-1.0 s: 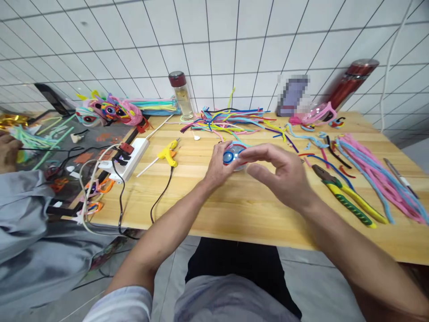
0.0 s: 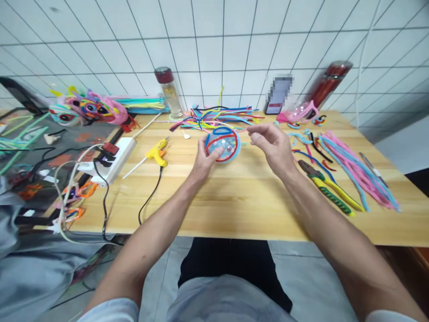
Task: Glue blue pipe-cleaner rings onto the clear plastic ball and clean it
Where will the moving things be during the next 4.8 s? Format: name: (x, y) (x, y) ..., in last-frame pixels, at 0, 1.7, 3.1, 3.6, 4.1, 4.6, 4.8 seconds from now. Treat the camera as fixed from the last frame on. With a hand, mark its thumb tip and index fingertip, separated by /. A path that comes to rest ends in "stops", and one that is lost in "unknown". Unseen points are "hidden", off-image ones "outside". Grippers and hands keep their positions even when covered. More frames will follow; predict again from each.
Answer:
clear plastic ball with red and blue pipe-cleaner trim: (223, 145) (229, 152) (230, 153) (233, 156) (233, 158) (225, 154) (226, 154)
small metal knife: (372, 167) (372, 167) (373, 166) (305, 123) (249, 145) (249, 153) (245, 155)
left hand: (221, 148)/(212, 136) (217, 151)/(216, 141) (238, 167)/(225, 139) (237, 163)/(229, 141) (241, 172)/(231, 143) (235, 163)/(220, 140) (234, 161)/(223, 140)
right hand: (250, 134)/(247, 131) (242, 153)/(242, 145) (362, 163)/(376, 171) (300, 130)/(302, 134) (252, 147)/(243, 151) (248, 154)/(243, 154) (246, 157)/(241, 160)

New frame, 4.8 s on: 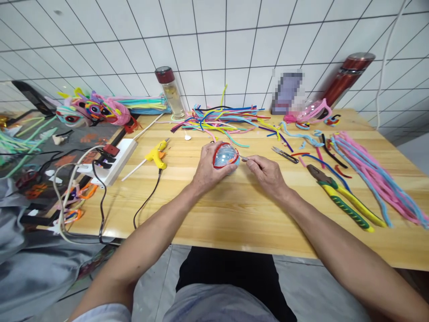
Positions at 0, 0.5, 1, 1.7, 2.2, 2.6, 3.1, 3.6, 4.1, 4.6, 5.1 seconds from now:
small metal knife: (247, 159) (248, 158) (252, 162) (253, 167) (251, 167) (247, 165) stops
left hand: (235, 165)/(224, 143) (238, 174)/(227, 151) (237, 171)/(228, 151) (238, 169)/(230, 151) stops
right hand: (247, 162)/(242, 164) (248, 163)/(242, 164) (246, 165)/(243, 166) (243, 169)/(242, 169) stops

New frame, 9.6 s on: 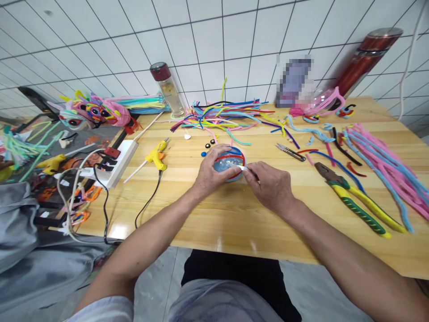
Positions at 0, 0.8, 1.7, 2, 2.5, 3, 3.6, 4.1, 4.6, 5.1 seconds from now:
small metal knife: (249, 170) (247, 170) (248, 169) (249, 169) (248, 169) (249, 165) (246, 171) (252, 165) (254, 160) (255, 157)
left hand: (240, 169)/(231, 151) (240, 168)/(231, 151) (240, 167)/(230, 151) (241, 170)/(229, 150) (241, 168)/(230, 151) (244, 172)/(229, 149) (238, 175)/(233, 160) (221, 161)/(222, 163) (198, 144)/(195, 138) (234, 174)/(229, 147)
right hand: (244, 170)/(247, 173) (243, 170)/(247, 173) (243, 170)/(247, 175) (244, 169)/(247, 173) (244, 170)/(246, 172) (248, 166)/(248, 168) (249, 172)/(245, 180) (256, 166)/(249, 177) (258, 161)/(251, 172) (259, 158)/(251, 167)

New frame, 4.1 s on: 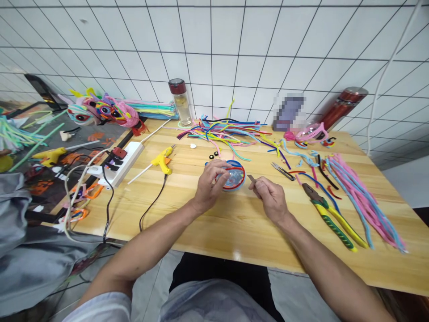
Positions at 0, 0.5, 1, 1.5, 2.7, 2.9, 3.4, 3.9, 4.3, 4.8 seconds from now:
left hand: (229, 175)/(228, 177) (205, 155)/(202, 149) (237, 186)/(235, 163) (236, 182)/(234, 166) (238, 181)/(234, 168) (237, 187)/(235, 167) (243, 192)/(237, 165) (241, 185)/(231, 161) (240, 185)/(231, 161) (238, 184)/(228, 163)
right hand: (257, 182)/(249, 191) (259, 178)/(251, 186) (259, 176)/(251, 182) (252, 178)/(249, 183) (253, 177)/(251, 183) (253, 177)/(251, 183) (247, 181)/(252, 177) (247, 182)/(250, 181) (255, 179)/(260, 188) (252, 177)/(251, 182)

